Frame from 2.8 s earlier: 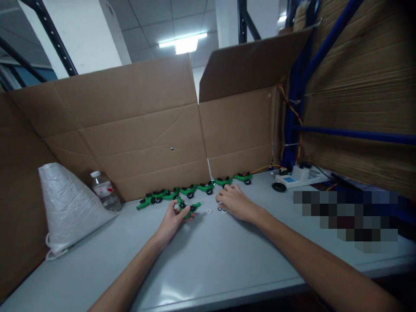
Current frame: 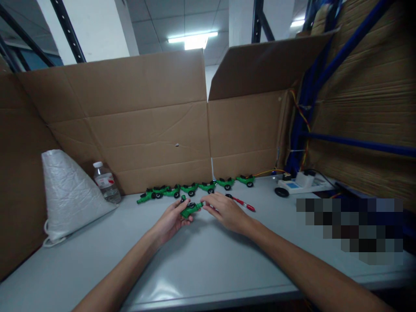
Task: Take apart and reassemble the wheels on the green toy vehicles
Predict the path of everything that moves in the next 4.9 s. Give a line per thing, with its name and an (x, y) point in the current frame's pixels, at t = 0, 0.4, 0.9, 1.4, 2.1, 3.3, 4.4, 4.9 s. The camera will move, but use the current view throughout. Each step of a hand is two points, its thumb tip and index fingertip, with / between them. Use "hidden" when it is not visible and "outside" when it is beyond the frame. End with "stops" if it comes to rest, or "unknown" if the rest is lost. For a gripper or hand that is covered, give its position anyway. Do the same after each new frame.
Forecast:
green plastic toy vehicle: (191, 209) (190, 210) (190, 211) (189, 211) (191, 209) (195, 207) (182, 204) (182, 204)
left hand: (190, 201)/(193, 202) (189, 200)/(194, 202) (190, 200)/(198, 204) (190, 200)/(193, 199) (187, 197)/(194, 200) (192, 201)/(190, 202) (181, 199)/(187, 199) (182, 196)/(185, 200)
right hand: (205, 208)/(201, 206) (203, 213)/(201, 210) (203, 214)/(203, 213) (203, 217)/(201, 211) (206, 213)/(204, 212) (209, 203)/(204, 196) (226, 195)/(227, 195) (223, 208)/(225, 204)

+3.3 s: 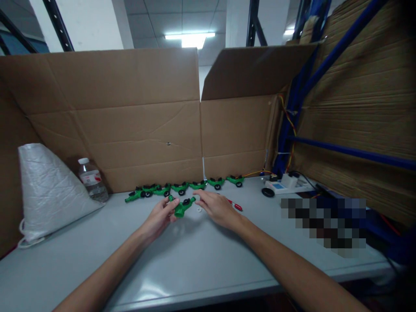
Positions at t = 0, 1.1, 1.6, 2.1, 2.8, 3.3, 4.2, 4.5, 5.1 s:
green plastic toy vehicle: (183, 206) (171, 203) (171, 204) (171, 207) (173, 209) (177, 210) stops
white plastic ring: hidden (215, 210) (211, 209) hidden hidden (193, 205) (192, 205) stops
left hand: (180, 200)/(179, 201) (170, 198)/(175, 198) (170, 195)/(173, 199) (175, 197)/(174, 203) (178, 199)/(177, 198) (181, 202)/(179, 194) stops
right hand: (197, 202)/(193, 195) (215, 195)/(216, 195) (211, 208)/(213, 204) (213, 208)/(212, 205) (208, 199)/(202, 199) (193, 205)/(193, 207) (191, 210)/(189, 206) (192, 208)/(189, 208) (190, 206)/(185, 202)

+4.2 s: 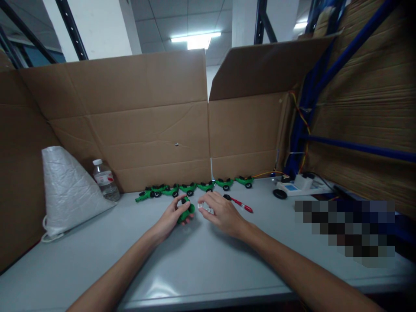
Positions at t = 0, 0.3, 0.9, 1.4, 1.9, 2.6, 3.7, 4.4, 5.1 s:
white plastic ring: (201, 205) (201, 206) (198, 206) (195, 209) (194, 212) (195, 219) hidden (195, 215) (194, 213)
left hand: (190, 202)/(188, 197) (190, 202)/(188, 197) (190, 202)/(188, 196) (192, 203)/(192, 198) (190, 203)/(194, 199) (195, 212)/(195, 199) (196, 212)/(192, 196) (195, 208)/(192, 194) (195, 207)/(190, 193)
right hand: (200, 210)/(198, 207) (201, 208)/(199, 208) (199, 206)/(194, 202) (198, 212)/(196, 208) (196, 214)/(195, 211) (194, 218)/(198, 215) (195, 216)/(199, 211) (193, 211)/(198, 208) (194, 212)/(200, 207)

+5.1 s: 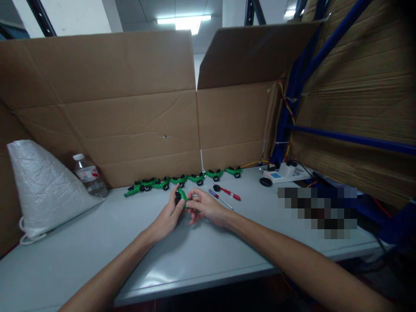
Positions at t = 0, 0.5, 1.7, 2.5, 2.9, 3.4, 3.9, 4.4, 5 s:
green plastic toy vehicle: (181, 198) (180, 200) (185, 207) (182, 199) (181, 196) (182, 199) (184, 201) stops
left hand: (184, 200)/(180, 185) (181, 195)/(180, 186) (187, 200)/(189, 193) (181, 194)/(182, 186) (182, 193)/(178, 183) (184, 198)/(182, 187) unknown
right hand: (183, 204)/(189, 199) (184, 205)/(187, 206) (185, 213)/(192, 219) (183, 202)/(189, 211) (183, 199)/(188, 206) (189, 207)/(192, 213) (189, 206)/(192, 213) (190, 210)/(191, 217) (185, 205)/(186, 215)

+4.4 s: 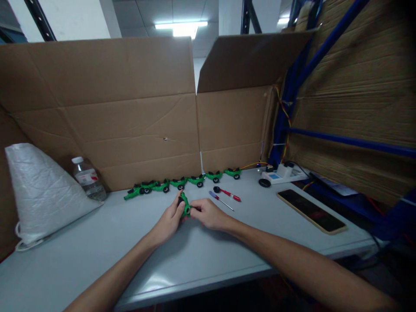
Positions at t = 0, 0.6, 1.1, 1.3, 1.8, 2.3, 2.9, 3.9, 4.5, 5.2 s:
green plastic toy vehicle: (185, 206) (183, 205) (184, 205) (184, 206) (178, 206) (172, 200) (168, 197) (178, 203) stops
white plastic ring: (188, 211) hidden hidden hidden (180, 203) (175, 196) hidden hidden hidden hidden
black toy wheel: (216, 189) (216, 189) (216, 189) (216, 189) hidden hidden (216, 183) (189, 201) stops
left hand: (185, 203)/(183, 191) (185, 200)/(186, 193) (185, 199)/(187, 192) (186, 202)/(187, 194) (180, 195)/(185, 201) (174, 192)/(172, 189) (175, 191)/(167, 198) (186, 205)/(185, 210) (187, 207)/(187, 203) (186, 207)/(186, 202)
right hand: (191, 212)/(193, 219) (187, 207)/(188, 217) (184, 209)/(187, 216) (186, 211)/(192, 219) (199, 195)/(199, 199) (219, 190)/(213, 188) (221, 191)/(215, 189) (191, 205)/(188, 200) (189, 206)/(189, 200) (189, 203)/(188, 205)

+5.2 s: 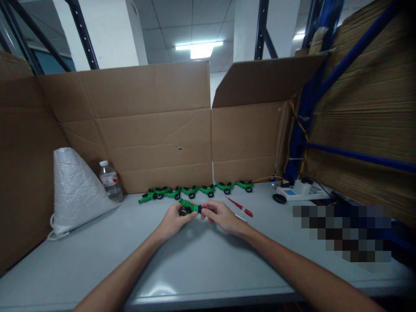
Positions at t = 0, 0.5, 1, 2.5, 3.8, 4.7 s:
left hand: (198, 213)/(198, 209) (199, 217)/(200, 212) (198, 215)/(199, 210) (198, 211)/(193, 212) (198, 214)/(193, 219) (197, 211)/(193, 218)
right hand: (201, 210)/(200, 212) (201, 207)/(204, 222) (200, 210)/(201, 211) (202, 215)/(199, 204) (200, 213)/(205, 219) (203, 219)/(202, 215)

